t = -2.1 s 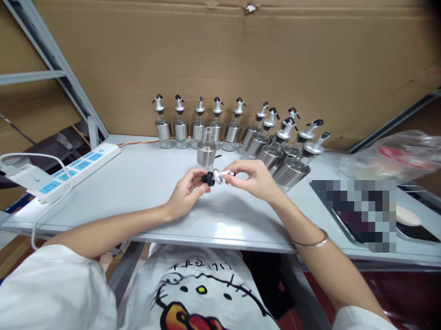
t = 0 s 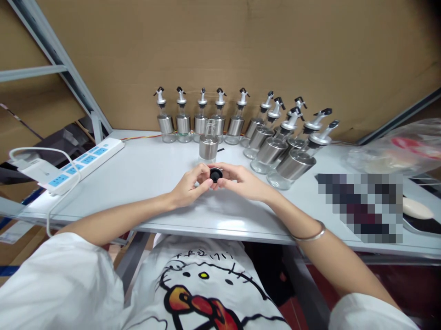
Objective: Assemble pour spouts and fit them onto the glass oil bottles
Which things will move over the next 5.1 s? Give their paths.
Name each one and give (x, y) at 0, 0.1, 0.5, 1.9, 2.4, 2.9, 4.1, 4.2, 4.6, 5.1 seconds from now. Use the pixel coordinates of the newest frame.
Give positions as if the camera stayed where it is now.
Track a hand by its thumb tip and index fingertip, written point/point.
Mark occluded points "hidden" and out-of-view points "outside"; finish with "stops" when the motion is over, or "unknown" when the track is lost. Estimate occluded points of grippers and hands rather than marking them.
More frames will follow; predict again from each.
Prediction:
silver pour spout with black stopper: (216, 174) (215, 175) (213, 182) (209, 187) (212, 182) (213, 177) (217, 180) (217, 182) (220, 184) (219, 185)
small black spout lever: (221, 149) (221, 149) (221, 149) (221, 149) (221, 149) (221, 149) (221, 149) (221, 149) (222, 158) (228, 175)
left hand: (213, 180)/(205, 181) (213, 181)/(205, 180) (212, 191)/(212, 176) (209, 191)/(210, 178) (211, 192)/(210, 174) (212, 189)/(212, 177) (215, 191)/(219, 183) (216, 192)/(220, 185) (217, 197)/(225, 189) (219, 197)/(225, 187)
right hand: (218, 183)/(205, 170) (217, 183)/(206, 172) (216, 191)/(215, 184) (212, 192)/(213, 188) (215, 190)/(214, 183) (218, 190)/(216, 177) (231, 161)/(223, 159) (232, 161)/(220, 153) (234, 163)/(223, 157) (234, 173)/(230, 175)

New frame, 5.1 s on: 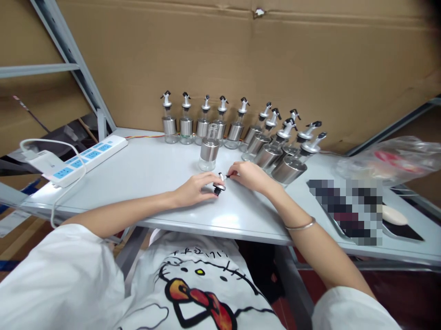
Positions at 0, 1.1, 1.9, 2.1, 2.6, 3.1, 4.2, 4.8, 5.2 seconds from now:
right hand: (233, 176)/(229, 178) (223, 178)/(226, 174) (223, 176)/(224, 176) (221, 179)/(225, 177) (223, 174)/(225, 172) stops

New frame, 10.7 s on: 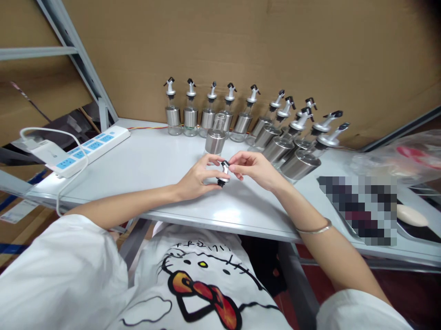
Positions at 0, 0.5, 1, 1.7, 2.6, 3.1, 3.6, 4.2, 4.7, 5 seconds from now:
small black spout lever: (227, 164) (231, 167) (233, 171) (234, 170) (229, 170) (228, 162) stops
right hand: (228, 169)/(230, 166) (233, 167)/(226, 168) (236, 175)/(226, 176) (236, 169)/(223, 171) (231, 174)/(223, 173) (231, 167)/(228, 165) (233, 168)/(230, 163) stops

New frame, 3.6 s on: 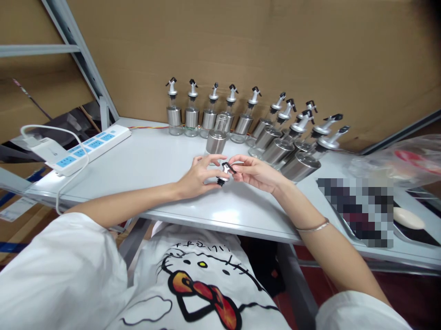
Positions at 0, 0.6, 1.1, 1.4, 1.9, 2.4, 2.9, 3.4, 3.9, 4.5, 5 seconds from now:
silver pour spout with black stopper: (224, 173) (224, 174) (225, 175) (224, 174) (224, 174) (224, 175) (224, 176) (225, 176) (226, 179) (227, 183) (228, 184)
small black spout lever: (230, 166) (231, 165) (230, 166) (229, 165) (229, 164) (229, 166) (230, 166) (231, 167) (232, 170) (235, 175) (234, 177)
left hand: (220, 186)/(228, 179) (221, 186)/(227, 179) (222, 187)/(228, 178) (221, 186)/(228, 177) (221, 187)/(227, 179) (221, 188)/(228, 179) (221, 188)/(228, 179) (222, 188)/(228, 180) (223, 191)/(228, 183) (223, 192)/(229, 188) (222, 191)/(229, 191)
right hand: (233, 168)/(231, 164) (235, 167)/(234, 164) (232, 169)/(231, 166) (232, 167)/(232, 165) (232, 166)/(232, 164) (232, 168)/(230, 166) (233, 170)/(231, 167) (236, 170)/(231, 168) (236, 174)/(230, 178) (238, 180)/(226, 181) (237, 184)/(226, 184)

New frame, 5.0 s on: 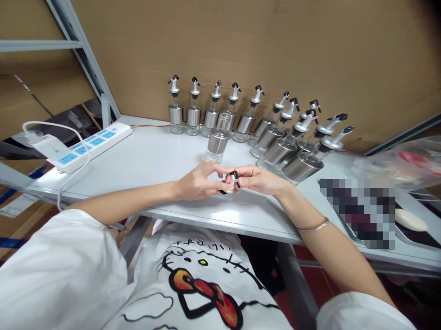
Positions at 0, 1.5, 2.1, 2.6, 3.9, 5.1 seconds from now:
silver pour spout with black stopper: (229, 183) (233, 167) (251, 148) (276, 153) (253, 156) (258, 159)
small black spout lever: (236, 176) (238, 151) hidden hidden (262, 137) (272, 140)
glass oil bottle with steel sleeve: (218, 141) (218, 141) (223, 157) (228, 189) (228, 196) (228, 196)
left hand: (223, 189)/(231, 189) (218, 159)/(217, 141) (230, 174)/(230, 153) (226, 218)/(236, 198) (222, 224)/(245, 191) (223, 225)/(246, 194)
right hand: (238, 183)/(227, 182) (237, 161)/(228, 145) (259, 137)/(254, 130) (298, 135)/(266, 152) (239, 184)/(241, 153) (244, 177)/(243, 155)

